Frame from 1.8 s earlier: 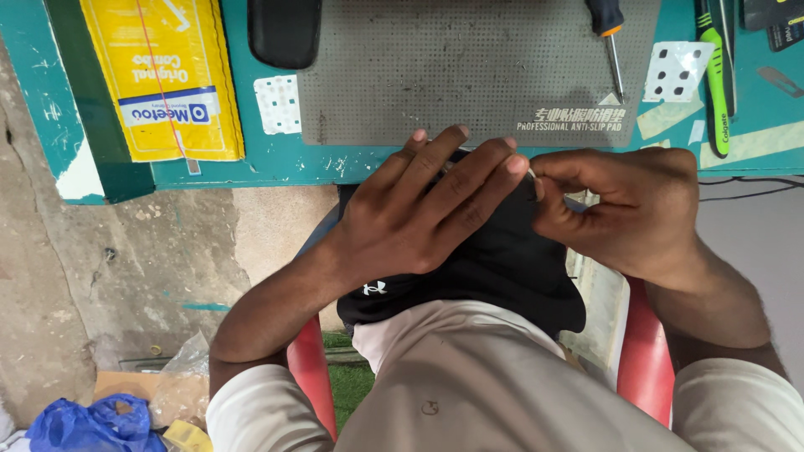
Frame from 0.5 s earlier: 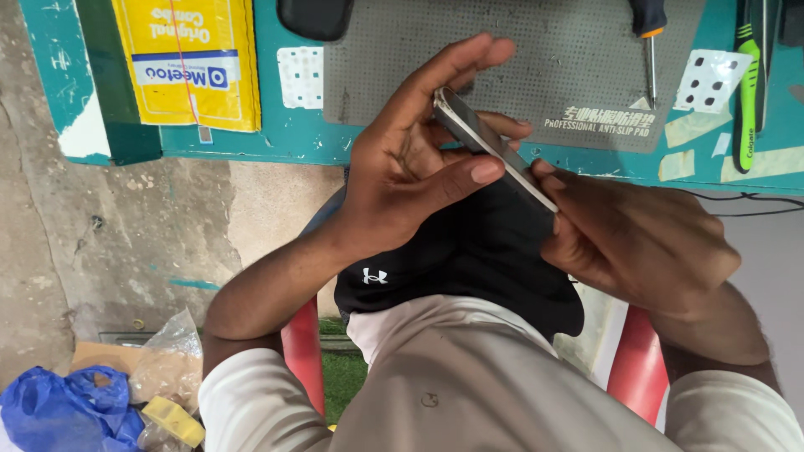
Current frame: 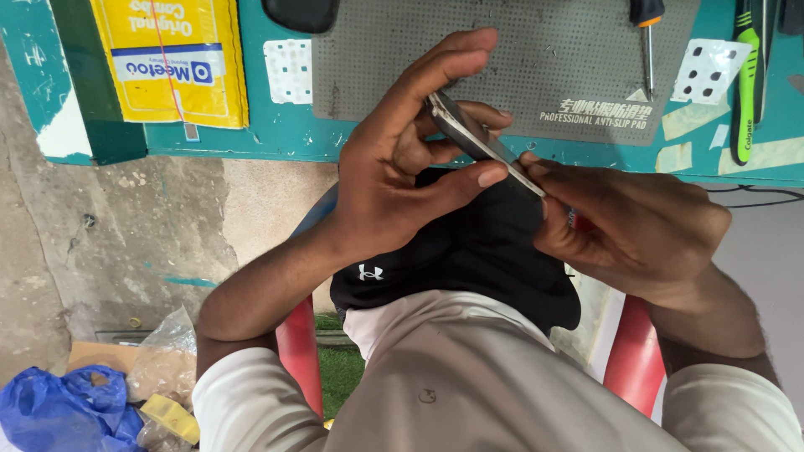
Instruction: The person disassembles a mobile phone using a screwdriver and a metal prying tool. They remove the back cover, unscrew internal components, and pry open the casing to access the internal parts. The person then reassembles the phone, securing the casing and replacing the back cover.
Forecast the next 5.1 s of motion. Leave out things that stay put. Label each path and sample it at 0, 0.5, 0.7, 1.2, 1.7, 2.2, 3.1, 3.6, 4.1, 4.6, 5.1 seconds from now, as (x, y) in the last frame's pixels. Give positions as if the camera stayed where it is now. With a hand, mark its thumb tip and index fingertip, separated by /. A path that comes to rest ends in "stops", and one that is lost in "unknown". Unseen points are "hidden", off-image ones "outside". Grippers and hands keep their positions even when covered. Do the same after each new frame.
black mobile phone with silver rim: (485, 143) (496, 144) (487, 133) (482, 129) (477, 125) (482, 131) (477, 124) (471, 115) (450, 94) (448, 98) (446, 105)
thin metal prying blade: (798, 83) (798, 83) (798, 83) (798, 83) (798, 83) (798, 83) (798, 83) (798, 83) (798, 83) (802, 99) (774, 143)
left hand: (490, 176)/(471, 55) (499, 155)/(507, 112) (476, 137)/(484, 99) (480, 139)/(438, 30) (470, 124)/(446, 39) (475, 127)/(453, 50) (463, 114)/(452, 58) (459, 107)/(445, 37) (433, 79)/(438, 28) (430, 78)/(438, 27) (429, 89)/(435, 37)
right hand: (542, 182)/(543, 168) (548, 161)/(549, 147) (522, 191)/(543, 147) (513, 194)/(531, 159) (534, 176)/(531, 154) (535, 175)/(525, 152) (532, 168)/(524, 145) (533, 169)/(524, 144) outside (766, 146)/(799, 118) (746, 195)/(803, 165)

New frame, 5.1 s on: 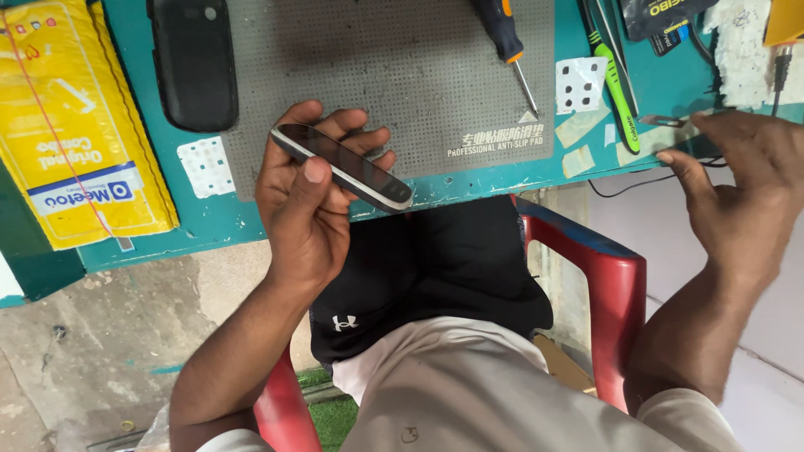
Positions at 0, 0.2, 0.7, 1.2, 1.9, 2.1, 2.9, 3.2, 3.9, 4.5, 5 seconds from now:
black mobile phone with silver rim: (343, 166) (345, 169) (345, 158) (327, 116) (320, 90) (316, 95) (325, 113) (333, 117) (331, 118) (324, 116) (320, 115)
thin metal prying blade: (666, 122) (662, 116) (629, 165) hidden hidden hidden (392, 177) (388, 174) (386, 153) (386, 140) (375, 142)
left hand: (317, 159)/(319, 111) (319, 163)/(321, 110) (321, 149)/(320, 107) (288, 105)/(290, 66) (325, 104)/(280, 33) (326, 106)/(269, 30) (347, 123)/(279, 62) (357, 129)/(285, 64) (361, 131)/(294, 83) (352, 122)/(284, 80) (349, 123)/(281, 81)
right hand: (663, 172)/(698, 134) (639, 175)/(675, 129) (663, 166)/(654, 152) (533, 152)/(549, 137) (424, 125)/(416, 116) (411, 131)/(417, 126) (393, 151)/(406, 152) (390, 151)/(403, 156) (390, 136)/(405, 142) (390, 131)/(395, 150) (377, 129)/(382, 152)

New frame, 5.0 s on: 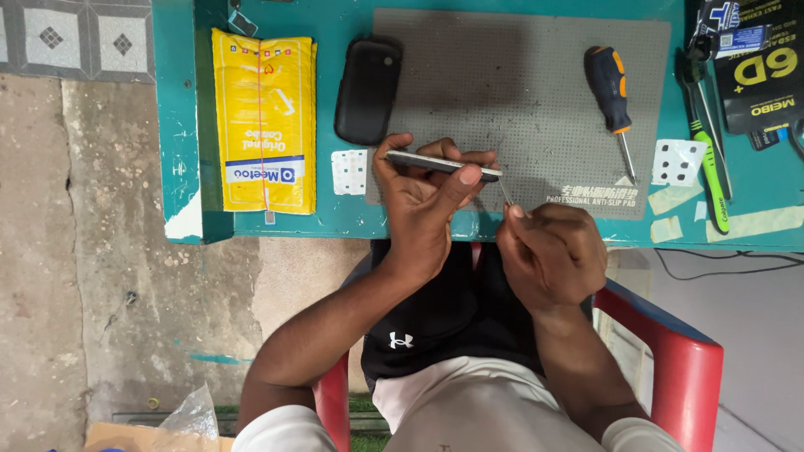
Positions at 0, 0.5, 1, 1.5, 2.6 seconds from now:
black mobile phone with silver rim: (443, 164) (438, 167) (436, 169) (443, 173) (455, 178)
thin metal prying blade: (505, 193) (498, 187) (495, 191) (511, 195) (519, 210)
left hand: (468, 176)/(418, 133) (466, 173)/(413, 149) (462, 174)/(409, 151) (472, 184)/(416, 152) (475, 194)/(434, 141)
right hand: (501, 185)/(508, 203) (486, 177)/(498, 203) (482, 179)/(493, 205) (518, 210)/(531, 209) (529, 215)/(547, 201)

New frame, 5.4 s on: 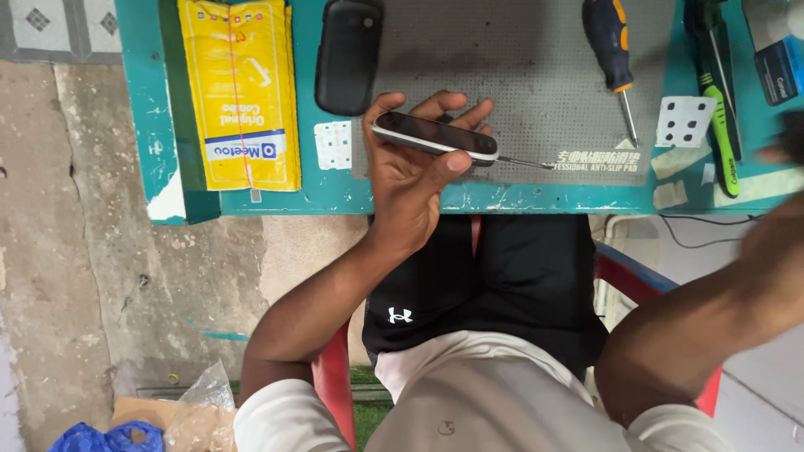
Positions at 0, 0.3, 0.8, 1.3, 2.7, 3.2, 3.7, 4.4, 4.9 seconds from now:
black mobile phone with silver rim: (435, 137) (436, 136) (436, 138) (436, 137) (464, 161) (464, 164) (463, 165) (450, 151) (451, 147)
thin metal prying blade: (525, 163) (525, 157) (512, 162) hidden hidden hidden hidden (526, 179) (527, 183)
black Meibo 6D card: (789, 136) (554, 313) (504, 275) (506, 264) (614, 283) (513, 282) (513, 276) (590, 55) (599, 59)
left hand: (460, 161)/(408, 98) (466, 161)/(408, 100) (471, 165)/(405, 106) (472, 164)/(405, 108) (469, 167)/(439, 142) (467, 169)/(439, 147) (469, 170)/(441, 152) (456, 161)/(421, 127) (456, 162)/(426, 115)
right hand: (783, 176)/(759, 176) (584, 264)/(589, 256) (532, 238)/(541, 234) (535, 236)/(541, 223) (544, 191)/(552, 178) (521, 206)/(525, 200) (534, 222)/(524, 187) (605, 101)/(664, 35) (526, 183)/(554, 181)

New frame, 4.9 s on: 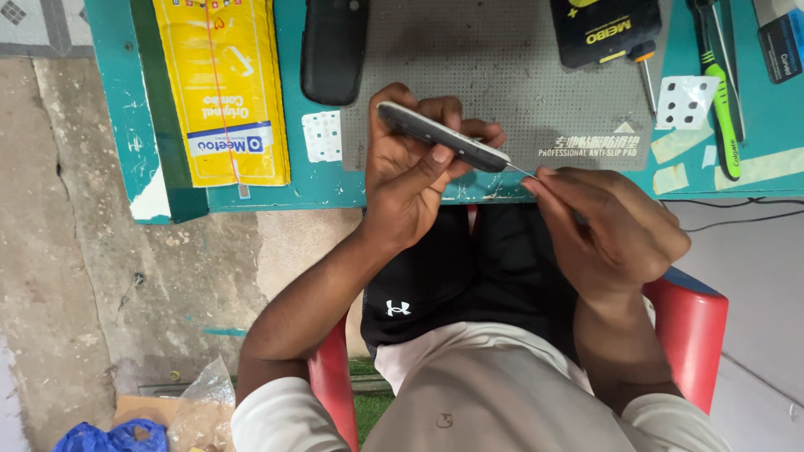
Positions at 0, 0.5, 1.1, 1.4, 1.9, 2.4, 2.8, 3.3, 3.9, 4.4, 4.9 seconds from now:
black mobile phone with silver rim: (443, 137) (433, 138) (441, 143) (435, 139) (443, 141) (445, 142) (446, 141) (454, 134) (464, 148) (462, 150) (471, 164)
thin metal prying blade: (524, 172) (497, 176) (514, 182) (526, 188) (498, 176) (494, 172) (491, 165) (500, 143) (524, 153) (516, 157) (536, 173)
left hand: (449, 152)/(418, 104) (442, 143)/(411, 99) (461, 159)/(417, 109) (457, 154)/(410, 110) (456, 155)/(413, 109) (460, 156)/(415, 109) (465, 152)/(417, 112) (445, 141)/(421, 118) (453, 153)/(443, 135) (455, 157)/(442, 141) (462, 161)/(448, 151)
right hand: (523, 172)/(551, 170) (505, 184)/(522, 187) (517, 182)/(545, 181) (533, 193)/(558, 188) (502, 182)/(523, 185) (500, 181)/(517, 190) (498, 177)/(513, 183) (508, 158)/(518, 169) (534, 156)/(551, 156) (523, 167)/(542, 171) (547, 168)/(563, 154)

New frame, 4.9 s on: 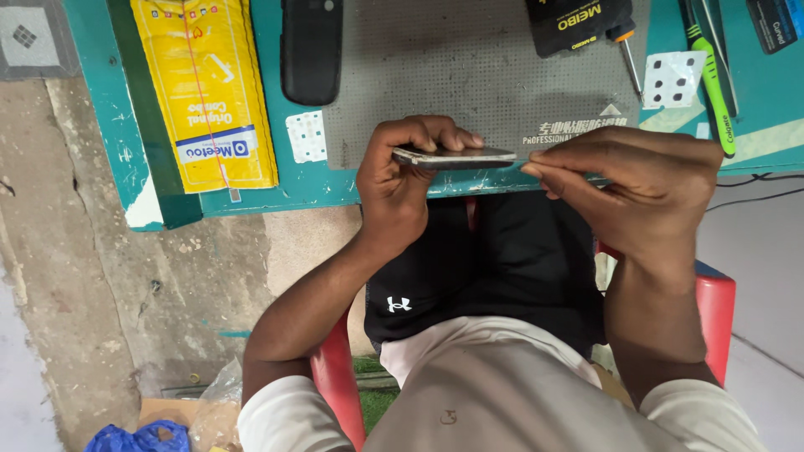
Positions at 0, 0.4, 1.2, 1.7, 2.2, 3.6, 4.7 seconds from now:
black mobile phone with silver rim: (455, 157) (451, 149) (456, 151) (459, 152) (460, 160) (469, 170) (450, 151)
thin metal prying blade: (518, 162) (503, 164) (496, 155) (504, 150) (505, 164) (509, 167) (525, 160)
left hand: (446, 154)/(430, 145) (437, 154)/(423, 136) (445, 165)/(431, 148) (449, 165)/(439, 150) (451, 162)/(441, 155) (457, 167)/(453, 157) (445, 169)/(416, 130)
right hand: (530, 156)/(543, 140) (517, 173)/(535, 175) (500, 170)/(510, 176) (510, 162)/(527, 169) (512, 173)/(530, 169) (533, 169)/(544, 158) (529, 151)/(539, 144)

